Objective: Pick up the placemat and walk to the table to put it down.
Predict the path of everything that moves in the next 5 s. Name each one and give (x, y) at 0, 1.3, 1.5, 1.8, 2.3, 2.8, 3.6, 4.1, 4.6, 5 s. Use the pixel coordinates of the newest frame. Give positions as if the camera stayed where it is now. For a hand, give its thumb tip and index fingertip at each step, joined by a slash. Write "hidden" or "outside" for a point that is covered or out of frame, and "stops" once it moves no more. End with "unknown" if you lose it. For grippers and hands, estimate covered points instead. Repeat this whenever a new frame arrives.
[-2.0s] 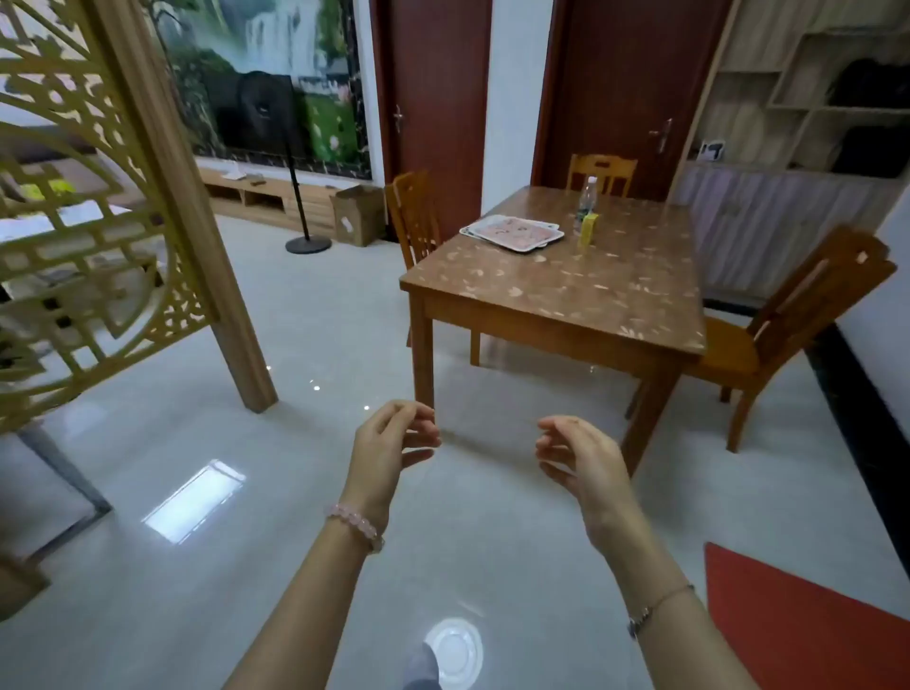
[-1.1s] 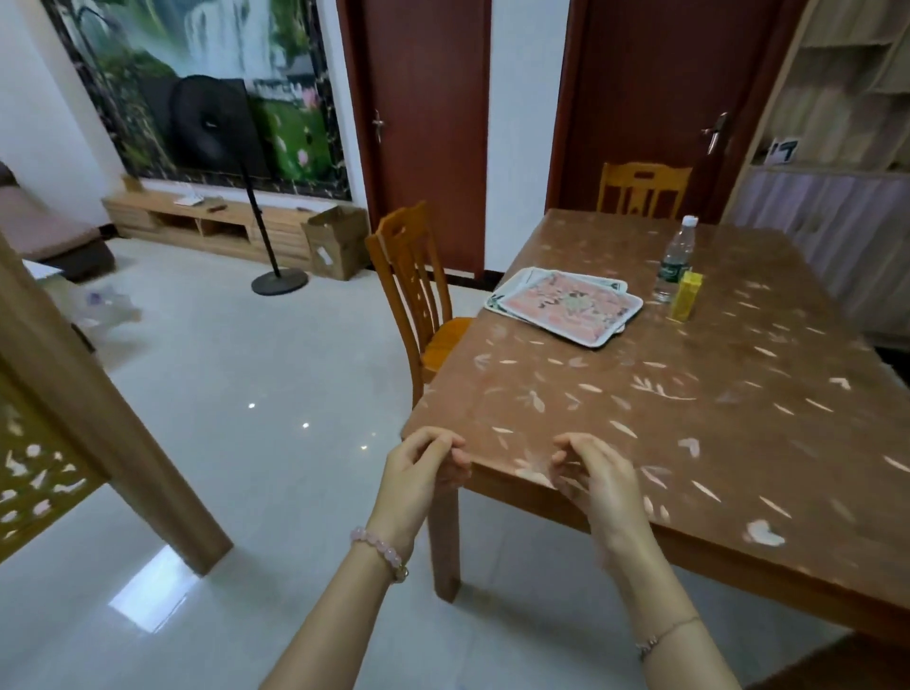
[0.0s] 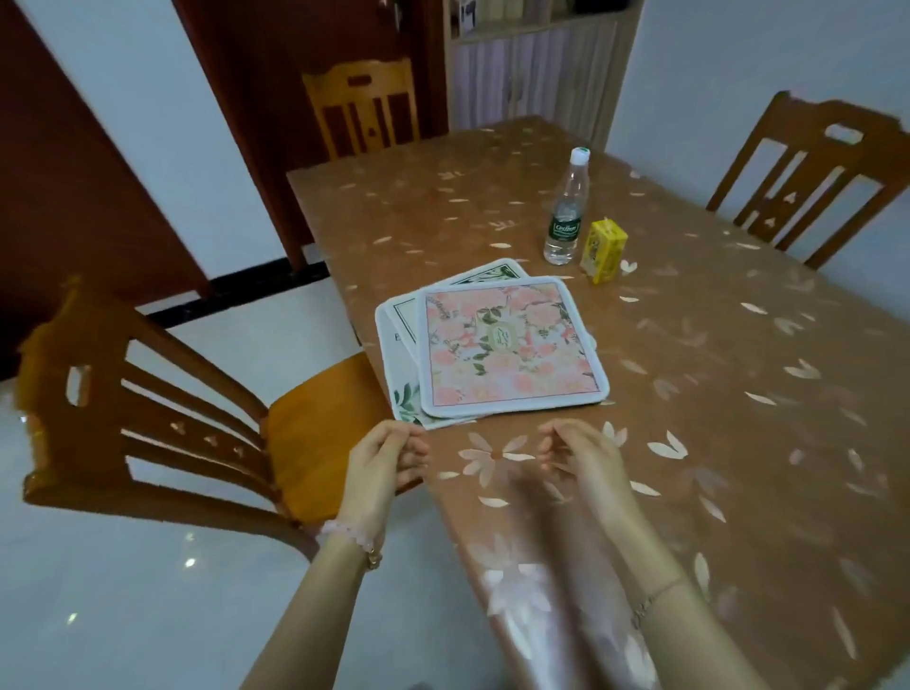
pink floral placemat: (505, 340) (498, 342) (499, 346) (521, 364) (645, 550) outside outside outside outside outside
left hand: (400, 425)/(424, 431) (461, 286)/(470, 281) (464, 287)/(472, 287) (485, 304)/(490, 300) (609, 429)/(614, 426) outside outside outside outside outside
right hand: (553, 429)/(539, 433) (542, 402)/(544, 401) (535, 399)/(539, 396) (570, 418)/(575, 409) outside unknown

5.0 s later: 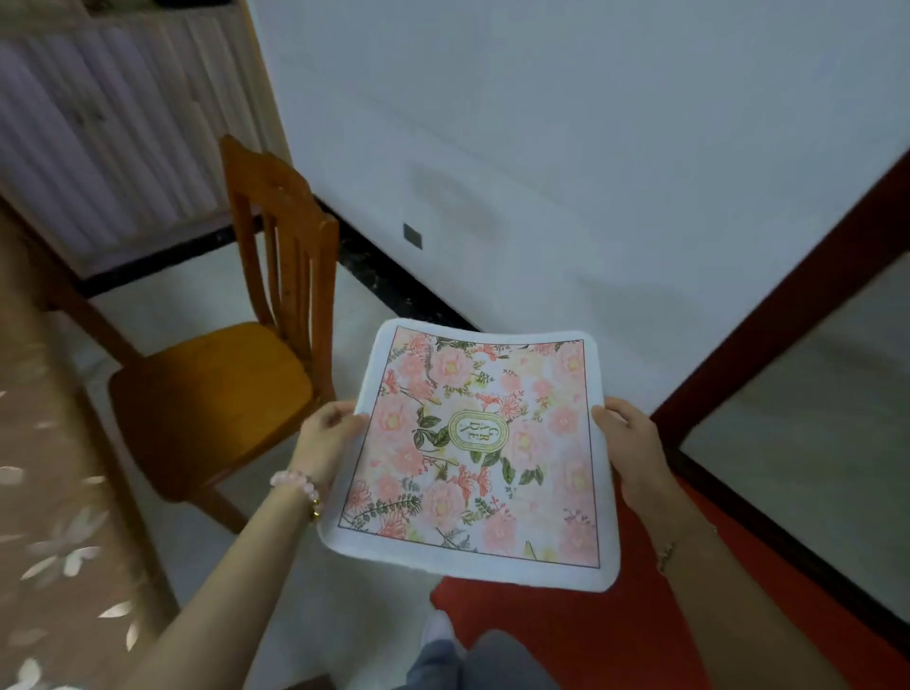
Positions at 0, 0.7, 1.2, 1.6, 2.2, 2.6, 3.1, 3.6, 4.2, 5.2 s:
pink floral placemat: (476, 438) (184, 318) outside outside outside stops
left hand: (365, 416)/(371, 412) (73, 385)/(78, 383) outside outside outside outside outside unknown
right hand: (595, 411)/(584, 410) (222, 231)/(212, 226) (3, 262)/outside outside outside outside outside unknown

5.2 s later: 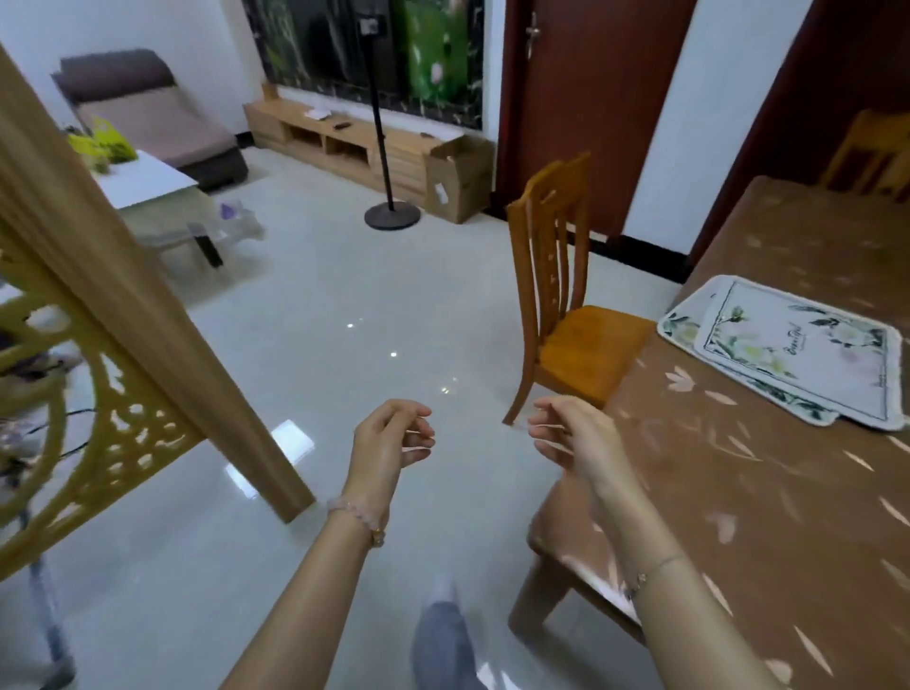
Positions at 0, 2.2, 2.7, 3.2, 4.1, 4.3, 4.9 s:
white green-bordered 'Beautiful' placemat: (796, 343) (787, 348) (786, 329) (797, 363) outside outside hidden
right hand: (549, 397)/(533, 405) (770, 363)/(783, 363) (785, 353)/(798, 352) (790, 406)/(808, 409) outside unknown

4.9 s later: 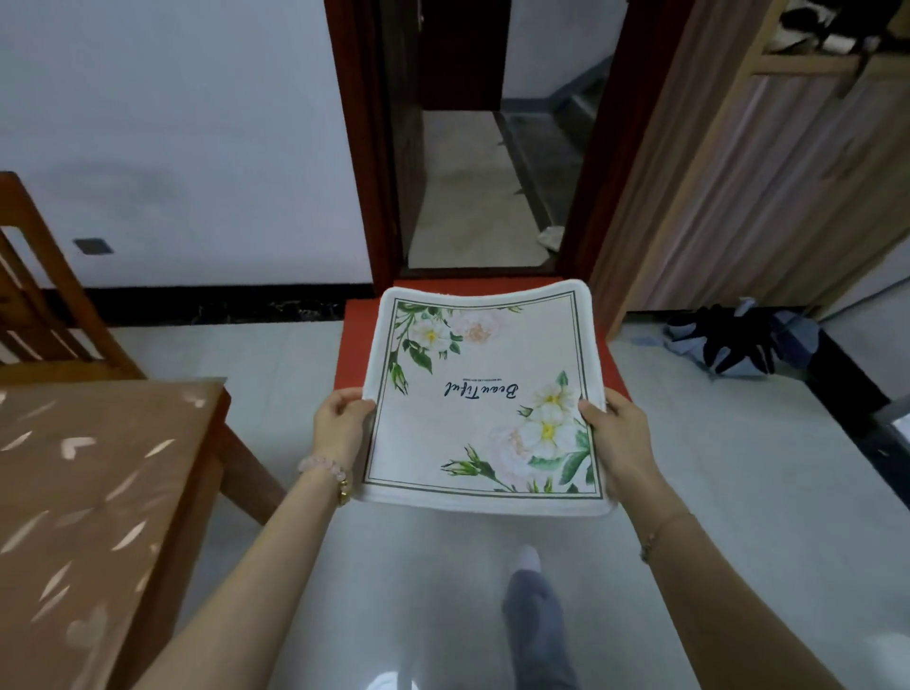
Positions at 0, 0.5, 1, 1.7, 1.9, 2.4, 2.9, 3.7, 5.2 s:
white green-bordered 'Beautiful' placemat: (481, 394) (392, 253) (264, 179) (108, 142) (56, 146) outside outside outside outside
left hand: (371, 402)/(370, 395) (321, 257)/(323, 246) (198, 172)/(203, 171) (56, 113)/(58, 113) (6, 116)/(9, 115) outside outside outside outside
right hand: (580, 403)/(573, 393) (456, 220)/(449, 213) (312, 142)/(305, 138) (137, 95)/(142, 104) (84, 92)/(77, 92) outside outside outside outside

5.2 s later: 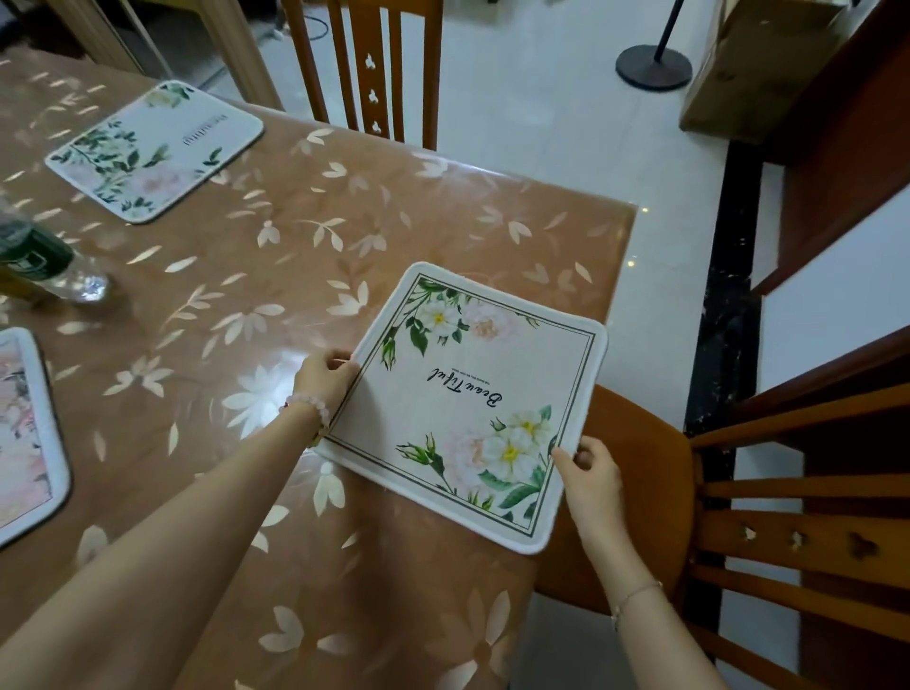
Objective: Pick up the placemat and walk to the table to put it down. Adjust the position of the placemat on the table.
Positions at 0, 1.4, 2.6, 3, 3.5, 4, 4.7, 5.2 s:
pink floral placemat: (21, 434) (21, 434) (21, 434) (21, 434) outside outside outside (18, 477)
white green-bordered 'Beautiful' placemat: (466, 390) (419, 391) stops
left hand: (355, 365)/(362, 359) outside outside outside outside outside outside outside
right hand: (557, 445)/(560, 440) (386, 664)/outside (30, 664)/(11, 684) outside outside (43, 481)/(72, 452) outside (42, 521)/(63, 502)

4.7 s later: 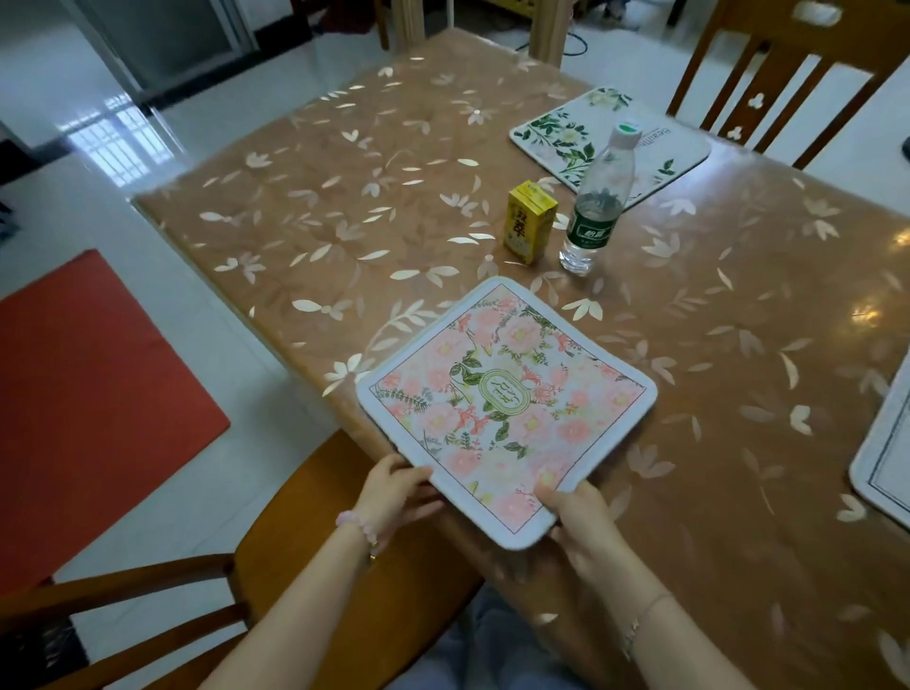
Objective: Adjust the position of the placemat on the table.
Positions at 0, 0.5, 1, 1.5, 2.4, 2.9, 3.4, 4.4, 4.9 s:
pink floral placemat: (503, 397) (517, 412) (489, 400) (489, 388) (488, 388) (479, 366) (477, 368) (476, 383) (476, 383)
left hand: (432, 471)/(426, 461) (376, 419)/(378, 411) (399, 456)/(380, 440) (418, 463)/(399, 456) (373, 356)/(379, 341) (369, 343)/(373, 333) (370, 345)/(373, 337) (496, 389)/(503, 389) outside
right hand: (532, 488)/(533, 470) (607, 469)/(600, 455) (581, 377)/(582, 371) (574, 348)/(581, 344) (544, 495)/(564, 487) (541, 465)/(557, 448) (533, 470)/(550, 454) (630, 506)/(613, 499) outside

